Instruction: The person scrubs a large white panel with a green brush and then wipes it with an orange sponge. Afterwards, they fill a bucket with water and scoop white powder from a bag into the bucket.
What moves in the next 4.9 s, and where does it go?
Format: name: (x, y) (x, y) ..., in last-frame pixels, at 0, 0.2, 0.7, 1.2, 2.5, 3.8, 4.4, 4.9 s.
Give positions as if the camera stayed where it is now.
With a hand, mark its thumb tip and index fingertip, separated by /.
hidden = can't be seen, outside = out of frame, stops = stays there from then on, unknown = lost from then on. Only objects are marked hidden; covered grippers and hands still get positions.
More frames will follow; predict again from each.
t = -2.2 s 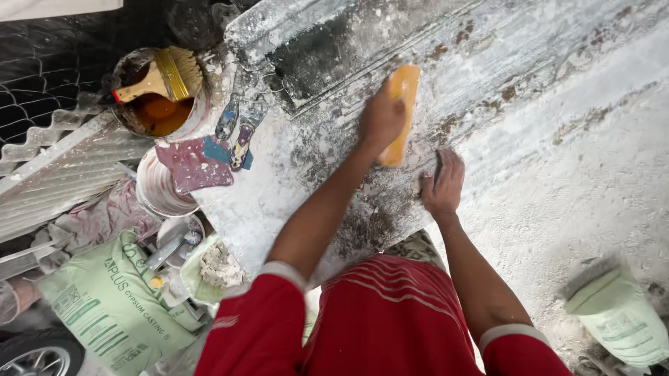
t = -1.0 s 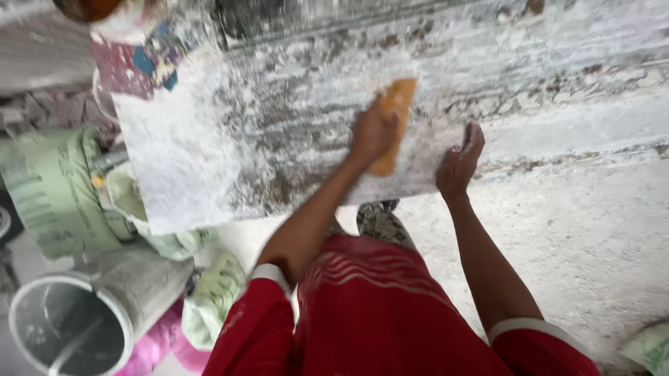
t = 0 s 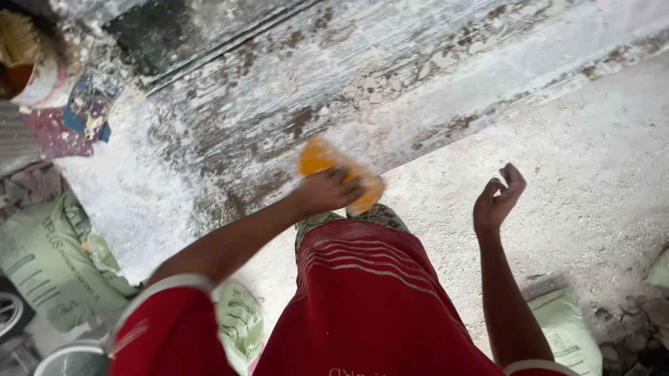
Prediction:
orange plastic scraper: (341, 173) (442, 134) (259, 178) (424, 72) (418, 0) (444, 72) (361, 148) (549, 75)
left hand: (356, 192)/(371, 183) (456, 154)/(458, 149) (271, 193)/(293, 183) (413, 85)/(428, 58) outside (436, 66)/(425, 46) (358, 167)/(391, 152) (555, 99)/(574, 90)
right hand: (496, 175)/(509, 160) (495, 166)/(507, 151) (498, 165)/(483, 172) (499, 78)/(498, 66) (451, 73)/(473, 50) (574, 15)/outside (633, 72)/(661, 54) (633, 94)/(656, 76)

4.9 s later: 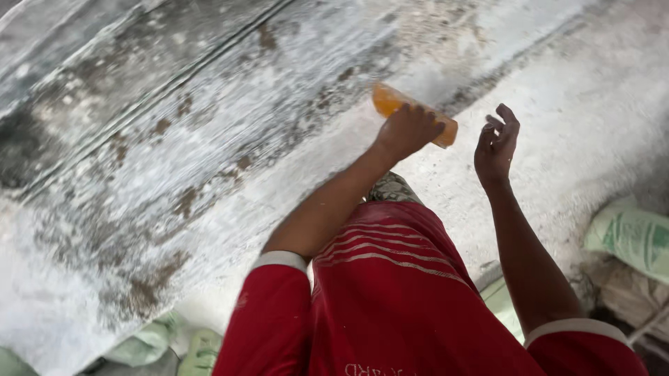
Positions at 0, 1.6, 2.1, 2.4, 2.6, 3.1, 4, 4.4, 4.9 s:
orange plastic scraper: (415, 115) (465, 107) (559, 40) (381, 87) (309, 138) (389, 45) (356, 23) outside outside
left hand: (425, 136)/(438, 126) (474, 125)/(480, 112) (579, 55)/(587, 41) (379, 87)/(372, 81) (309, 120)/(293, 110) (386, 35)/(363, 15) outside outside outside
right hand: (489, 123)/(504, 104) (616, 14)/(585, 23) (639, 12)/(615, 14) (574, 8)/outside (509, 10)/outside outside (505, 12)/outside outside outside

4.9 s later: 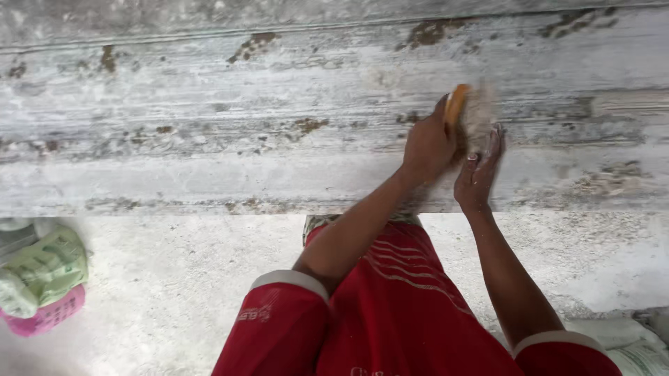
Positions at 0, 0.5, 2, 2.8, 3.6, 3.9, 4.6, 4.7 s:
orange plastic scraper: (456, 120) (373, 77) (480, 196) outside (466, 95) (383, 132) (370, 180) (432, 164)
left hand: (437, 124)/(434, 92) (384, 52)/(383, 42) (474, 213)/(495, 212) outside (458, 101)/(457, 88) (391, 118)/(386, 99) (386, 166)/(382, 148) (435, 158)/(429, 145)
right hand: (477, 153)/(498, 129) (490, 142)/(518, 117) (459, 234)/(461, 224) (564, 237)/(559, 226) (591, 160)/(612, 141) (597, 164)/(615, 144) (592, 167)/(610, 148) (594, 167)/(611, 148)

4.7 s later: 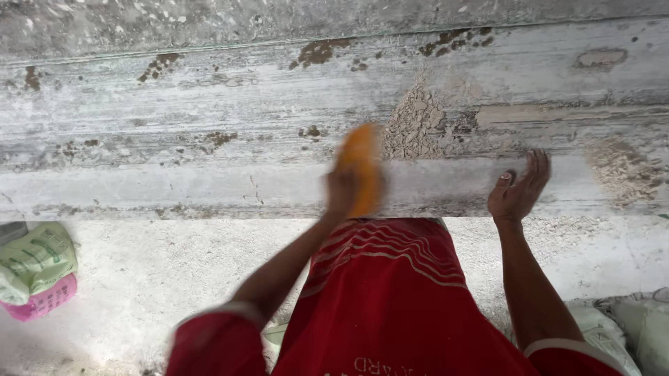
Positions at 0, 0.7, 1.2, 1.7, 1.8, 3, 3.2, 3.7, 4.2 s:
orange plastic scraper: (359, 170) (511, 97) (430, 91) (389, 126) (391, 136) (484, 89) (546, 60) (527, 84) (474, 120)
left hand: (359, 165)/(356, 151) (482, 91)/(482, 83) (432, 70)/(435, 58) (396, 103)/(394, 86) (411, 116)/(407, 110) (511, 61)/(512, 47) (534, 55)/(536, 34) (548, 56)/(547, 49) (477, 113)/(472, 100)
right hand: (508, 173)/(528, 153) (510, 174)/(534, 155) (503, 172)/(529, 152) outside outside (665, 154)/outside (664, 155)/outside (657, 153)/outside outside

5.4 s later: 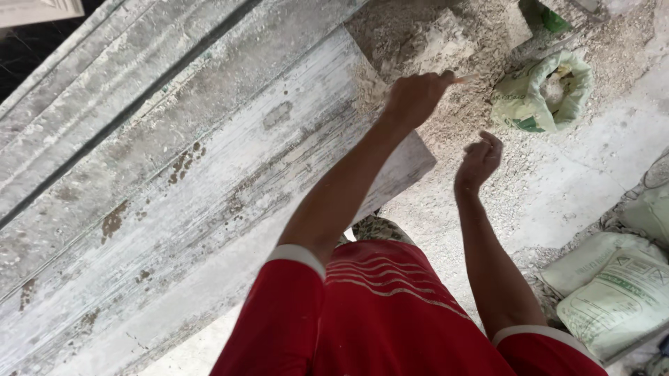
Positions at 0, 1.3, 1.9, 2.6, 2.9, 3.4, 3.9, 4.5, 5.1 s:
orange plastic scraper: (444, 82) (391, 121) (305, 181) outside outside outside outside outside outside
left hand: (438, 89)/(446, 77) (386, 90)/(378, 73) (273, 193)/(268, 186) outside outside outside outside outside outside
right hand: (484, 133)/(478, 127) (414, 117)/(432, 95) (305, 130)/(308, 143) outside outside outside outside outside outside

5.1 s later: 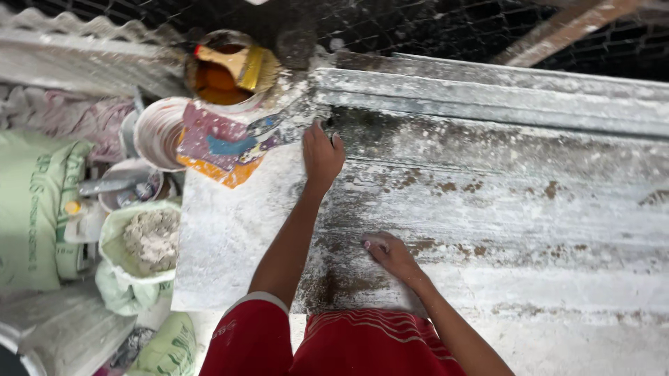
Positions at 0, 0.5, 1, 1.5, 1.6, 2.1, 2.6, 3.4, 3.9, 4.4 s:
long grey cornice mold: (544, 151) (544, 151) (544, 151) (596, 166) (592, 167) (591, 172) (608, 192) (614, 261) (605, 315) (605, 296)
left hand: (334, 127)/(312, 109) (416, 139)/(410, 101) (403, 145)/(387, 122) (386, 141)/(375, 116) (382, 141)/(369, 118) (485, 167)/(481, 152) (468, 186)/(479, 174) (421, 263)/(443, 244) (359, 297)/(369, 278) (440, 279)/(437, 268)
right hand: (369, 244)/(372, 240) (451, 238)/(454, 243) (581, 197)/(586, 188) (593, 166)/(599, 148) (592, 167)/(596, 150) (602, 176)/(616, 168) (639, 206)/(646, 195) outside (668, 310)/(662, 314) outside

